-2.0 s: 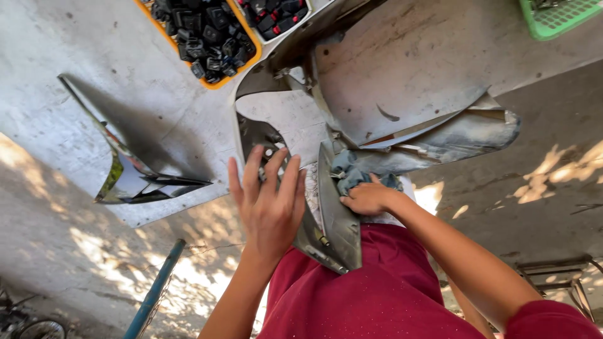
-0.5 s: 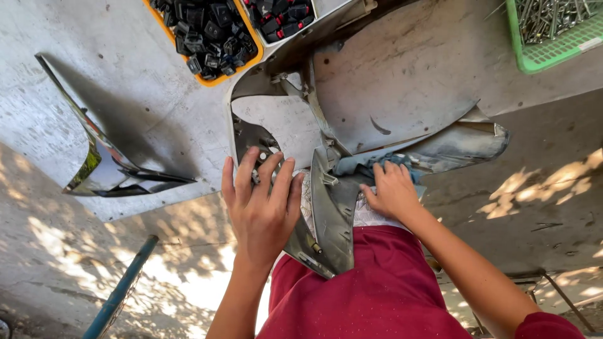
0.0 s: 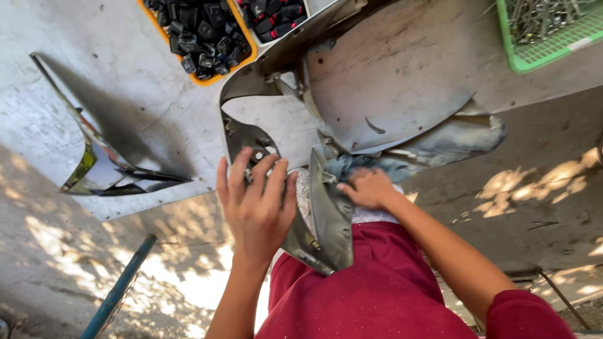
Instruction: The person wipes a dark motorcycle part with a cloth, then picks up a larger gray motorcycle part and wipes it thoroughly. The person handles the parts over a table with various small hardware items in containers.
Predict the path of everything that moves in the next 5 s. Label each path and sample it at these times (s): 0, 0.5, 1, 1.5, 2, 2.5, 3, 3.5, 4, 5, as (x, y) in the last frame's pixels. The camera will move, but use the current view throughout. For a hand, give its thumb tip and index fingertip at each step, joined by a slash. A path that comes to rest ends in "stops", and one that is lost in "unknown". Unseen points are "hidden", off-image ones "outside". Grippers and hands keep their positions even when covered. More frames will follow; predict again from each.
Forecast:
large gray motorcycle fairing: (323, 139) (321, 139) (325, 131) (334, 127) (335, 118) (331, 127) (338, 121) (339, 122) (341, 122) (322, 175)
blue-gray wiping cloth: (367, 168) (362, 170) (458, 116) (446, 110) (424, 114) (441, 138) (423, 126) (503, 108) (464, 80) (494, 186)
left hand: (296, 169)/(286, 158) (295, 172)/(288, 164) (292, 164)/(285, 155) (295, 163)/(289, 155) (294, 167)/(287, 157) (288, 161)/(280, 146) (290, 156)/(280, 143) (288, 157)/(280, 143) (292, 158)/(283, 148) (305, 270)/(321, 241)
right hand: (340, 185)/(351, 182) (352, 182)/(358, 189) (432, 141)/(438, 131) (443, 134)/(448, 127) (407, 135)/(403, 143) (478, 139)/(483, 142) (408, 146)/(412, 140) (545, 116)/(549, 98) (468, 99)/(468, 103) (516, 190)/(513, 170)

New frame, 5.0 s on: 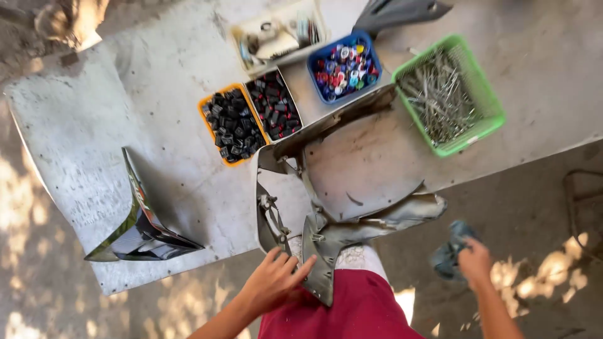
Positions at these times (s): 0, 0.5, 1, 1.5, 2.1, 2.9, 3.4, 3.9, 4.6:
large gray motorcycle fairing: (316, 209) (288, 265) (350, 279) (301, 231) (292, 204) (305, 228) (317, 224) (318, 224) (328, 217)
blue-gray wiping cloth: (452, 252) (412, 297) (437, 317) (348, 293) (335, 250) (350, 58) (360, 31) (334, 64) (359, 32)
left hand: (299, 287)/(312, 254) (309, 329)/(279, 289) (179, 203)/(202, 221) (198, 227)/(204, 215) (268, 214)/(258, 204) (275, 257)/(284, 245) (287, 266)/(289, 232) (292, 264)/(291, 234) (310, 250)/(301, 223)
right hand: (468, 254)/(464, 239) (427, 289)/(424, 287) (506, 316)/(466, 271) (300, 252)/(318, 232) (332, 240)/(339, 220) (315, 140)/(333, 113) (340, 117)/(341, 87) (308, 128)/(337, 117) (325, 102)/(339, 74)

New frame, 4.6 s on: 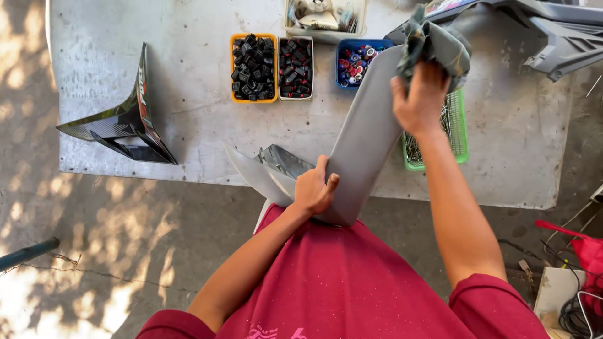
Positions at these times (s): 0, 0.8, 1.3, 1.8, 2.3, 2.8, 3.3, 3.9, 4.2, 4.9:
large gray motorcycle fairing: (356, 160) (344, 165) (342, 138) (333, 130) (334, 135) (348, 124) (363, 172) (374, 195) (377, 193) (362, 194)
blue-gray wiping cloth: (433, 49) (355, 127) (428, 70) (458, 78) (417, 170) (357, 153) (448, 101) (448, 130) (449, 128) (441, 139)
left hand: (340, 173)/(328, 165) (330, 160)/(319, 169) (332, 153)/(310, 166) (315, 143)/(303, 162) (315, 151)/(309, 161) (304, 147)/(307, 156) (341, 126)/(368, 145) (377, 158)/(374, 170) (365, 184)/(361, 178) (264, 121)/(259, 116)
right hand: (392, 82)/(409, 69) (349, 174)/(352, 160) (395, 109)/(417, 89) (490, 101)/(486, 101) (399, 145)/(397, 135) (375, 139)/(368, 125) (460, 127)/(488, 92) (424, 143)/(448, 114) (423, 146)/(447, 116) (419, 161)/(433, 136)

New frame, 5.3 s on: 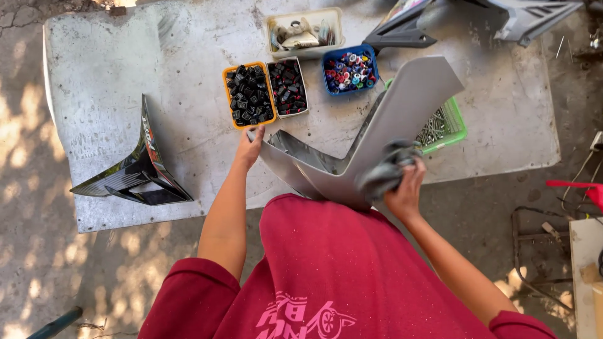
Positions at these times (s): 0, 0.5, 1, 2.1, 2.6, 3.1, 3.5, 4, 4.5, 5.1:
large gray motorcycle fairing: (358, 169) (361, 148) (349, 129) (334, 139) (363, 155) (334, 143) (336, 139) (338, 138) (341, 135) (354, 125)
blue-gray wiping cloth: (388, 169) (416, 106) (423, 68) (392, 108) (358, 105) (384, 132) (388, 122) (391, 132) (409, 101) (275, 75)
left hand: (264, 125)/(257, 127) (265, 108)/(246, 110) (252, 112)/(264, 122) (256, 104)/(271, 126) (278, 123)/(283, 131) (260, 109)/(271, 124) (272, 101)/(281, 132) (275, 100)/(281, 131) (277, 135)/(274, 137) (274, 100)/(280, 127)
right hand: (392, 181)/(399, 166) (405, 99)/(406, 108) (409, 60)/(418, 82) (380, 144)/(382, 111) (298, 129)/(297, 94) (377, 176)/(369, 146) (367, 172)/(351, 143) (391, 175)/(376, 149) (421, 129)/(413, 101) (312, 75)/(292, 54)

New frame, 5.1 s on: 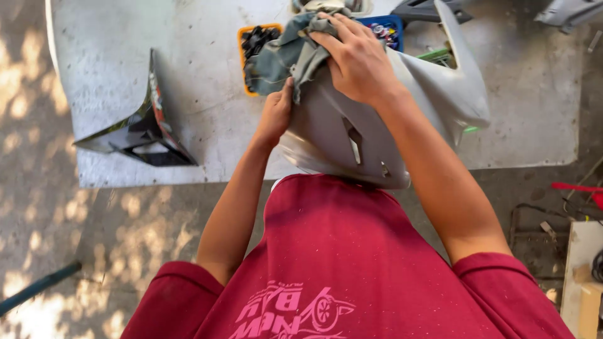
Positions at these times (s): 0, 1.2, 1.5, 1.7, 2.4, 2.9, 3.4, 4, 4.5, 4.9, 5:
large gray motorcycle fairing: (372, 118) (386, 77) (364, 76) (357, 82) (352, 104) (358, 106) (351, 106) (359, 111) (370, 107) (381, 96) (383, 98)
blue-gray wiping cloth: (292, 55) (434, 123) (415, 119) (414, 114) (415, 98) (476, 133) (452, 126) (450, 174) (407, 105) (316, 171) (348, 137)
left hand: (289, 81)/(292, 111) (313, 28)/(324, 63) (282, 51)/(284, 79) (291, 96)/(279, 118) (286, 82)/(283, 119) (280, 82)/(276, 118) (278, 79)/(268, 114) (297, 83)/(291, 106) (308, 93)/(313, 119) (301, 93)/(311, 123) (299, 93)/(314, 124)
right hand: (333, 59)/(314, 31) (423, 144)/(445, 130) (408, 136)/(437, 106) (413, 128)/(436, 99) (392, 111)/(387, 93) (491, 130)/(493, 113) (440, 161)/(423, 152) (453, 157)/(440, 145) (389, 138)/(371, 95) (331, 170)/(326, 161) (356, 134)/(355, 134)

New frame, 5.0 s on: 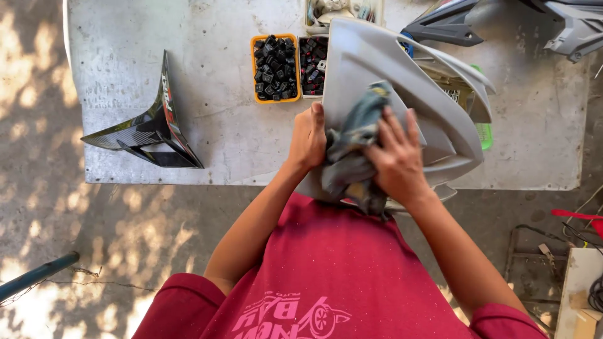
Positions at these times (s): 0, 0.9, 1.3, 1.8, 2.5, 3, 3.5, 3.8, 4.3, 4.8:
large gray motorcycle fairing: (396, 113) (389, 124) (376, 122) (365, 133) (328, 131) (324, 143) (352, 121) (361, 112) (422, 112) (397, 124)
blue-gray wiping cloth: (356, 149) (324, 124) (375, 118) (332, 55) (285, 115) (306, 95) (364, 95) (404, 86) (327, 133) (461, 161)
left hand: (312, 103)/(323, 133) (346, 121)/(343, 131) (329, 124)/(326, 131) (327, 151)/(312, 138) (292, 154)/(290, 141) (266, 128)/(272, 137) (300, 121)/(290, 136) (286, 138)/(293, 145) (318, 135)/(324, 134) (315, 148)/(324, 147)
right hand: (365, 146)/(363, 146) (321, 159)/(295, 144) (373, 164)/(367, 120) (325, 83)/(322, 52) (314, 151)/(275, 119) (319, 117)/(300, 90) (364, 132)/(366, 93) (383, 113)/(399, 82) (320, 170)/(317, 144) (410, 177)/(440, 165)

